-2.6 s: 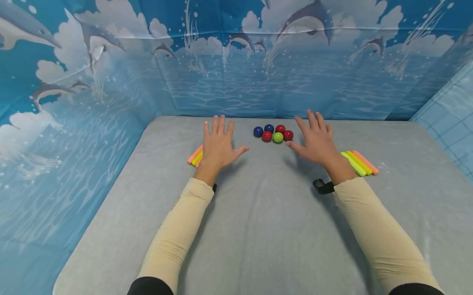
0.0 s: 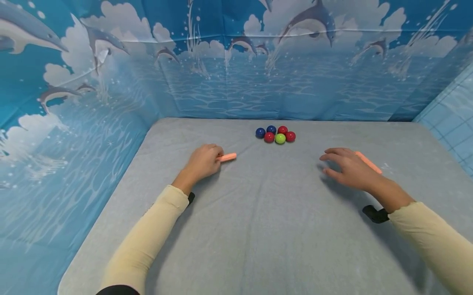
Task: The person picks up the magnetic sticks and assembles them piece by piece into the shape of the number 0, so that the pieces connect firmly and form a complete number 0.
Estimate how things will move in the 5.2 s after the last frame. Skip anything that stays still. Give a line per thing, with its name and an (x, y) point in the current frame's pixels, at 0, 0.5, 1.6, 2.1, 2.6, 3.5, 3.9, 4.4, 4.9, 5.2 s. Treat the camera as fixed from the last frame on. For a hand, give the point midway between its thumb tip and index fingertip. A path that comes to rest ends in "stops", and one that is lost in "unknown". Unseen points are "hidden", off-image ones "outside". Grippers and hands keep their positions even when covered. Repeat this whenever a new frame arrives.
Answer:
orange magnetic stick: (225, 158) (251, 154) (276, 153) stops
red magnetic ball: (290, 137) (290, 137) (290, 137) (290, 137) (290, 137) (294, 138) (296, 146) (294, 152) stops
left hand: (229, 159) (255, 155) (279, 153) stops
right hand: (329, 167) (322, 165) (318, 159) (316, 149) (303, 136) (299, 136) (300, 147) (300, 152) stops

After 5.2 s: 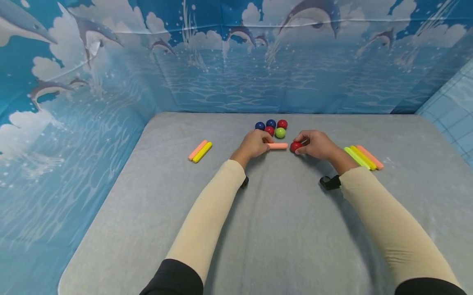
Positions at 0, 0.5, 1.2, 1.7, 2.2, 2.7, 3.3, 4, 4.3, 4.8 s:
blue magnetic ball: (259, 126) (259, 126) (259, 126) (260, 127) (255, 130) (253, 132) (245, 140) (252, 146) (254, 145) (257, 146)
left hand: (278, 146) (281, 147) (266, 131) (267, 130) (265, 129) (262, 132) (255, 139) (260, 146) (262, 146) (265, 146)

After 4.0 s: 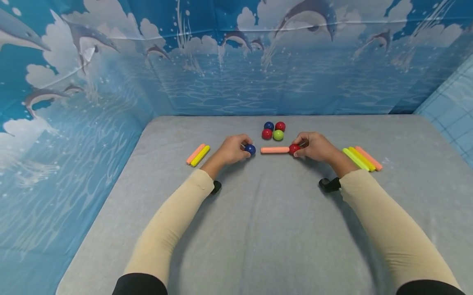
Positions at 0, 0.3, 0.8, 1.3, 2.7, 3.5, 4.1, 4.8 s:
yellow magnetic stick: (200, 156) (200, 156) (200, 156) (200, 156) (200, 156) (200, 156) (202, 155) (210, 159)
left hand: (259, 150) (261, 150) (264, 150) (263, 148) (260, 147) (252, 147) (209, 151) (217, 158)

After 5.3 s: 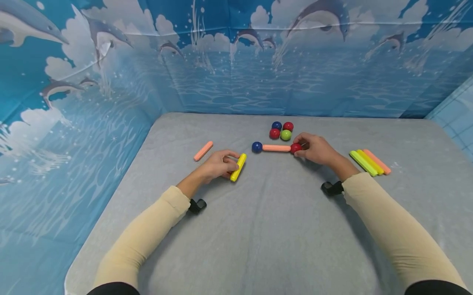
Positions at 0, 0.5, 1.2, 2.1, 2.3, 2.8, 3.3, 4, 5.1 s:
yellow magnetic stick: (239, 167) (249, 164) (253, 163) stops
left hand: (246, 162) (256, 158) (260, 157) (261, 159) (256, 157) (245, 151) (257, 145) (265, 146) (264, 146)
right hand: (301, 149) (301, 151) (300, 152) (300, 151) (300, 152) (310, 155) (314, 154) (300, 144) (297, 135)

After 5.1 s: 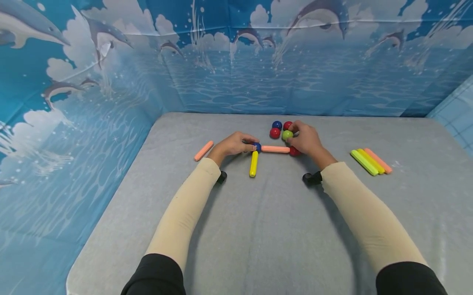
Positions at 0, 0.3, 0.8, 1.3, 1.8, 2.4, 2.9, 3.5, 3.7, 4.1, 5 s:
green magnetic ball: (287, 135) (292, 137) (277, 171) (260, 181) (255, 181) (254, 179) (255, 176) (254, 174) stops
left hand: (265, 145) (265, 145) (265, 145) (265, 145) (265, 145) (265, 145) (265, 142) (264, 138) (252, 136) (225, 140) (216, 141)
right hand: (297, 135) (297, 136) (283, 171) (268, 183) (263, 183) (263, 181) (263, 178) (265, 173) (275, 165) (281, 152) (262, 144)

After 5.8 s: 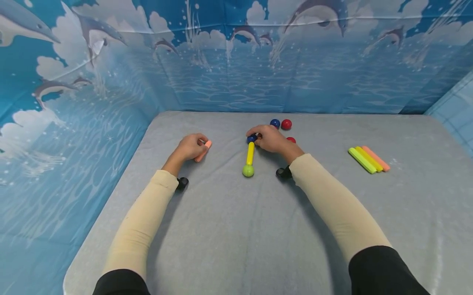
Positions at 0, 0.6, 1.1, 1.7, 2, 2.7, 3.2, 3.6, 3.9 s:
orange magnetic stick: (203, 151) (206, 157) (232, 178) (244, 190) stops
left hand: (214, 143) (219, 151) (245, 168) (254, 179) (254, 180) (254, 181) (254, 182) (248, 180) (242, 176)
right hand: (258, 140) (259, 140) (258, 139) (258, 140) (258, 140) (258, 140) (258, 140) (262, 138) (285, 138)

